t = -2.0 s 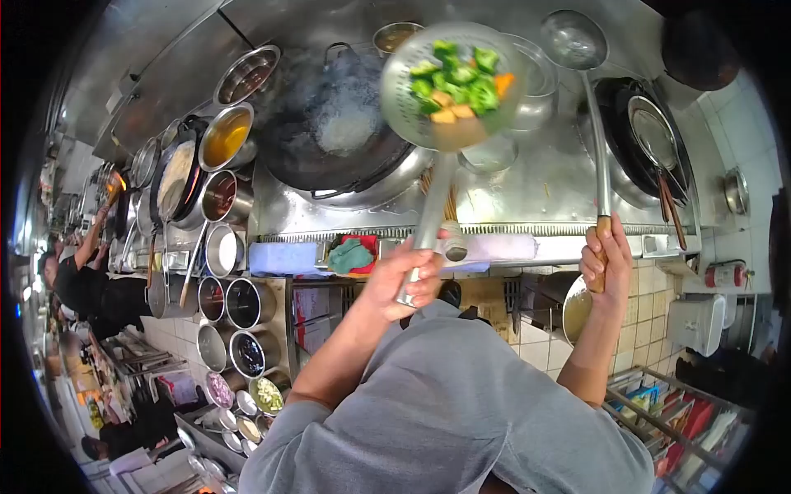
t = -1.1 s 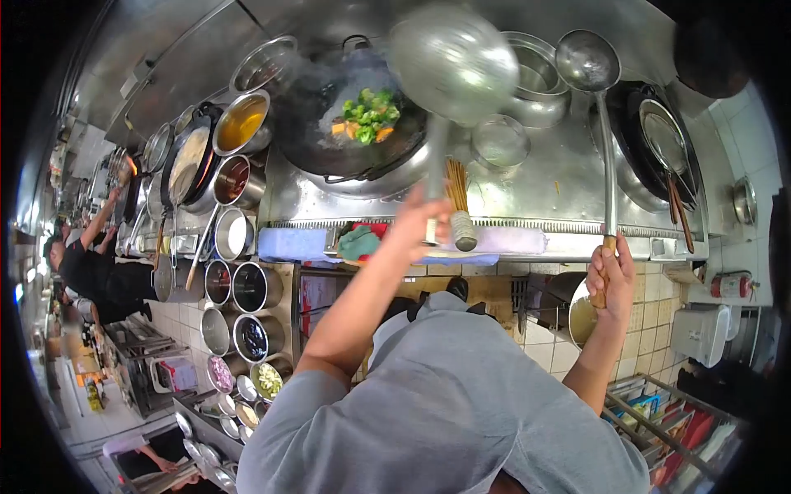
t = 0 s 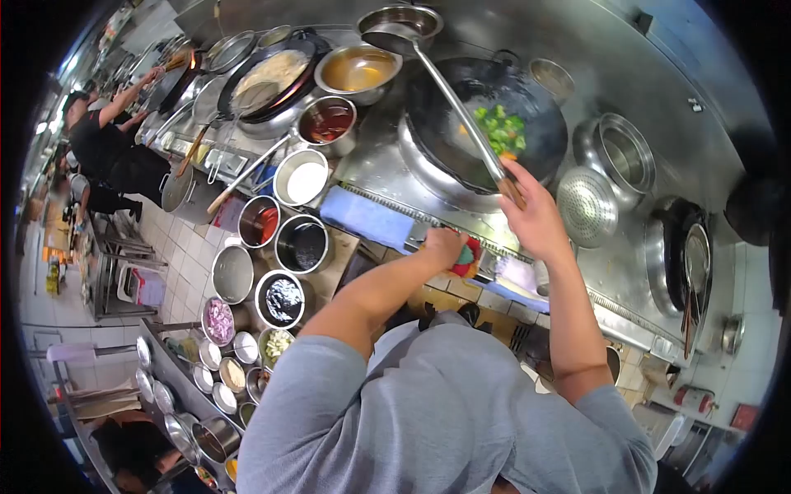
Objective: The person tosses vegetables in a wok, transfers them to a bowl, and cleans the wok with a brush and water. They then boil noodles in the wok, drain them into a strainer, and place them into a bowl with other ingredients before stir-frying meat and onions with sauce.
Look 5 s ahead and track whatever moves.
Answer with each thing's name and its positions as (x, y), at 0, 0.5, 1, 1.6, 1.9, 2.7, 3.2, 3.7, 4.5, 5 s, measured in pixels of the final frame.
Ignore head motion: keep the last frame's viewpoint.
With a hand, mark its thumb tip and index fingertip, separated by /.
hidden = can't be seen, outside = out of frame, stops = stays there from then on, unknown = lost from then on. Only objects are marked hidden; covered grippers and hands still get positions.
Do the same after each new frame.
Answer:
long steel ladle with wooden grip: (452, 101) (372, 90) (508, 124) (551, 253) (525, 173) (524, 177) (540, 244) (529, 188) (538, 204) (554, 216)
black wok: (487, 125) (487, 125) (487, 125) (478, 151) (482, 135) (481, 136) (482, 152) (483, 145) (485, 143) (504, 154)
green cloth: (462, 254) (391, 223) (445, 187) (461, 221) (455, 213) (457, 219) (461, 216) (454, 226) (457, 222) (454, 246)
broccoli and carrot pieces: (497, 131) (497, 131) (497, 131) (494, 133) (486, 110) (494, 111) (474, 146) (492, 106) (484, 124) (509, 133)
left hand: (454, 266)/(462, 236) (409, 216)/(419, 218) (442, 158)/(461, 186) (476, 208)/(478, 212) (469, 208)/(469, 212) (471, 213)/(471, 218) (477, 203)/(480, 209) (466, 223)/(466, 224) (471, 214)/(470, 218) (464, 244)/(458, 235)
right hand: (501, 201)/(505, 164) (368, 117)/(373, 112) (517, 218)/(524, 197) (600, 364)/(605, 318) (557, 252)/(555, 223) (550, 254)/(549, 228) (590, 343)/(591, 307) (559, 272)/(563, 244) (576, 288)/(579, 258) (581, 257)/(580, 262)

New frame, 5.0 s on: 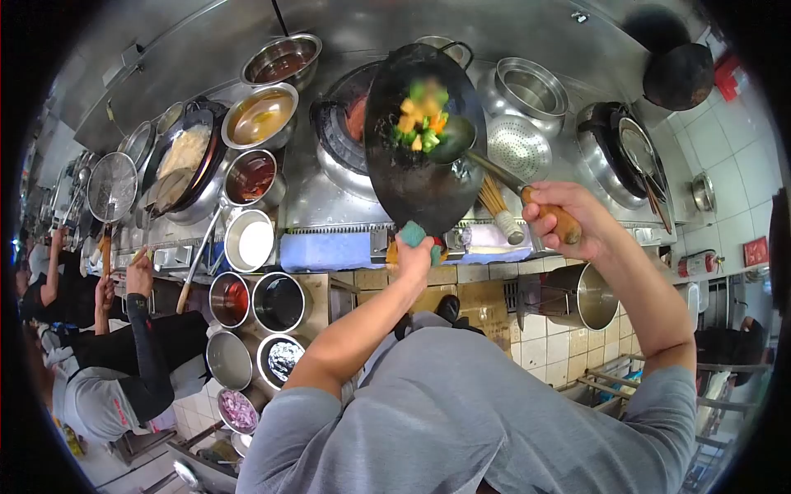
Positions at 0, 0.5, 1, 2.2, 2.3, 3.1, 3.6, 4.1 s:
long steel ladle with wooden grip: (496, 170) (483, 163) (490, 185) (454, 221) (454, 221) (543, 393) outside outside
black wok: (424, 138) (414, 150) (427, 143) (432, 147) (433, 148) (555, 264) (584, 403) (611, 385)
green cloth: (418, 240) (417, 212) (417, 225) (404, 230) (404, 232) (475, 354) (536, 415) (579, 384)
broccoli and carrot pieces: (421, 117) (407, 135) (432, 141) (435, 147) (435, 147) (581, 323) outside (616, 472)
left hand: (425, 234)/(416, 228) (422, 191)/(430, 198) (424, 218)/(423, 219) (411, 219)/(411, 228) (407, 215)/(408, 224) (486, 353)/(480, 358) (542, 417)/(533, 424) (578, 392)/(574, 391)
right hand: (538, 192)/(538, 196) (551, 191)/(535, 193) (544, 205)/(536, 210) (451, 267)/(444, 280) (473, 274)/(451, 287) (526, 453)/(525, 447) outside outside

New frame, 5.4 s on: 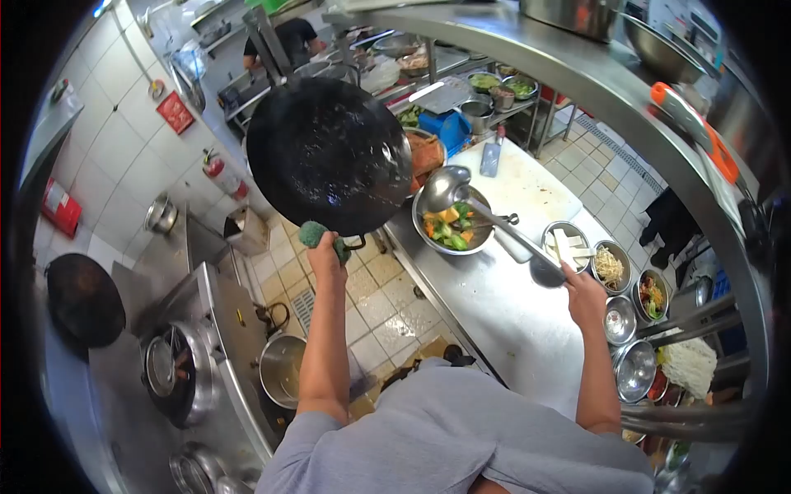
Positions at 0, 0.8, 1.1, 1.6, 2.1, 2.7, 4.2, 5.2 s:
long steel ladle with wooden grip: (507, 230) (339, 264) (242, 361) (217, 485) (190, 474) outside (200, 490) outside
black wok: (329, 158) (250, 440) outside outside stops
green cloth: (323, 240) outside outside outside outside outside outside outside
left hand: (331, 232)/(328, 232) outside outside outside outside outside outside outside
right hand: (570, 285)/(565, 265) (399, 307)/(392, 290) (313, 399)/(306, 378) outside (202, 484)/(201, 482) outside outside outside

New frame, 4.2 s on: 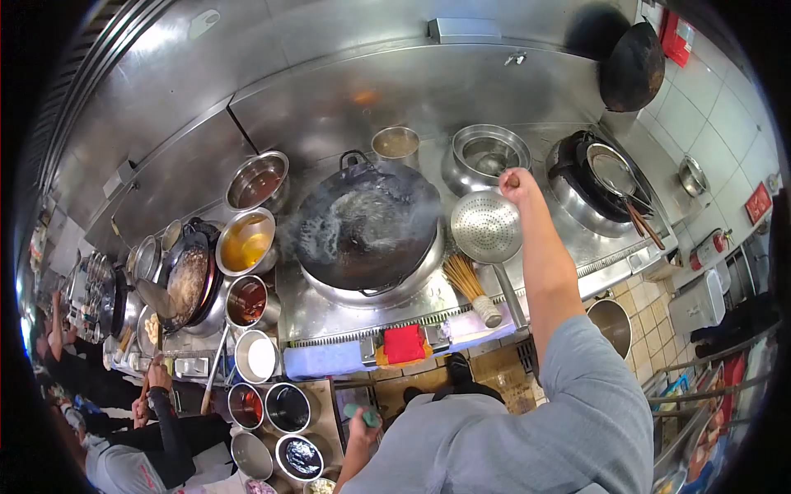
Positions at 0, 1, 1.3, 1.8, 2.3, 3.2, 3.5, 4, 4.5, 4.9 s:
long steel ladle with wooden grip: (499, 172) (472, 220) (515, 256) (518, 288) stops
green cloth: (361, 415) (358, 292) (368, 352) (374, 418) (385, 446) (399, 444) (384, 448) (387, 455) (373, 448) (347, 442)
bamboo wok brush: (472, 290) (472, 290) (472, 290) (470, 289) (427, 221) (359, 222) (378, 189) (338, 199) (370, 193) (397, 201)
left hand: (366, 407)/(370, 408) (361, 280)/(364, 283) (366, 342)/(382, 344) (382, 429)/(372, 428) (398, 448)/(399, 452) (411, 442)/(410, 444) (394, 446)/(395, 450) (396, 453)/(395, 457) (381, 446)/(381, 446) (353, 437)/(349, 434)
right hand: (505, 173)/(507, 172) (512, 257)/(495, 253) (538, 331)/(542, 308) (485, 318)/(489, 298) (453, 261)/(438, 236) (369, 241)/(366, 230) (383, 201)/(387, 195) (346, 211)/(352, 210) (382, 200)/(385, 198) (409, 209)/(408, 206)

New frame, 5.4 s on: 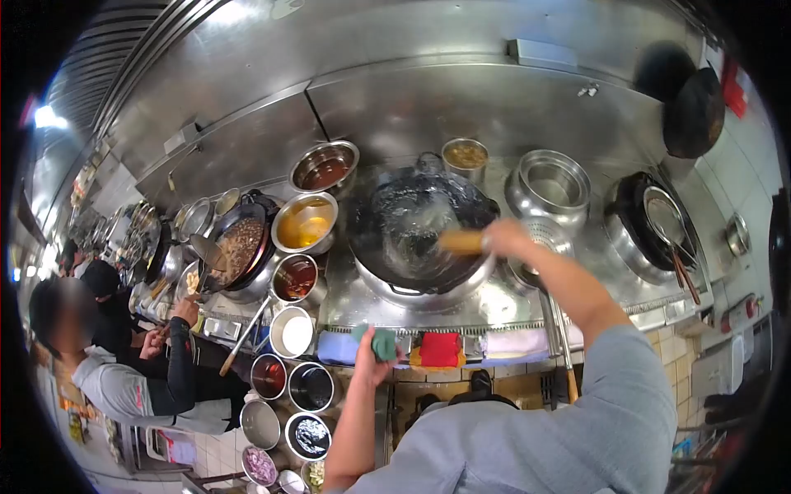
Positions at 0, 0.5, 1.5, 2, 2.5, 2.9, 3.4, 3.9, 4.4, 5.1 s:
long steel ladle with wooden grip: (561, 324) (561, 324) (561, 324) (561, 324) (561, 324) (557, 323) (589, 220) (563, 194) (539, 212) (528, 189)
black wok: (420, 230) (420, 227) (423, 205) (385, 245) (429, 228) (420, 220) (427, 226) stops
green cloth: (377, 341) (391, 289) (352, 244) (316, 301) (409, 301) (408, 291) (442, 351) (434, 349) stops
bamboo wok brush: (470, 242) (519, 243) (429, 262) (464, 262) (512, 306) stops
left hand: (370, 327)/(388, 334) (397, 271)/(399, 278) (362, 252)/(345, 234) (326, 304)/(321, 296) (417, 287)/(420, 290) (417, 276)/(421, 282) (440, 363)/(434, 339) (443, 308)/(433, 291) (436, 295)/(436, 290) (434, 298)/(435, 290)
right hand: (489, 247)/(489, 242) (538, 271)/(541, 259) (452, 294)/(457, 274) (491, 307)/(498, 279) (522, 343)/(518, 333) (565, 385)/(569, 375) (590, 263)/(594, 255) (577, 195)/(581, 198) (573, 222)/(547, 221) (547, 250)/(550, 230)

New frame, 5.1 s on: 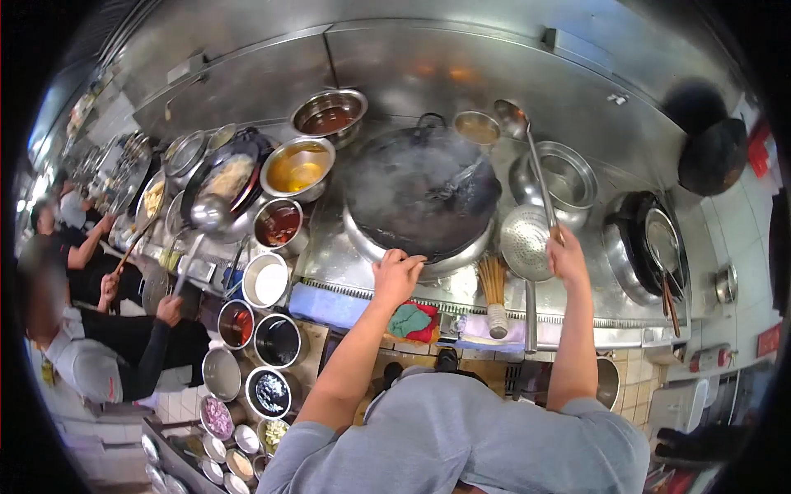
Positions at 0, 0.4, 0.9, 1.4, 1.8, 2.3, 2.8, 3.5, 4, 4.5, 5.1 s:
long steel ladle with wooden grip: (539, 177) (568, 190) (569, 189) (517, 219) (549, 305) (538, 330) stops
small steel bowl: outside outside outside outside outside outside outside outside (502, 319) (413, 173) (589, 381)
white food strips: outside outside outside outside outside outside outside outside (498, 300) (420, 202) (420, 202)
left hand: (420, 268)/(423, 260) (421, 266)/(422, 258) (421, 266)/(424, 261) (423, 264)/(424, 258) (423, 264)/(425, 260) (420, 315)/(425, 295) (458, 417)/(455, 413) (482, 483)/(484, 481) (463, 312)/(465, 308) (405, 190)/(404, 181) (572, 351)/(564, 352)
right hand: (547, 243)/(554, 223) (578, 190)/(581, 192) (600, 204)/(602, 206) (541, 268)/(525, 261) (543, 368)/(556, 351) (501, 445)/(502, 437) outside outside (516, 414)/(518, 409) (501, 452)/(502, 451) outside

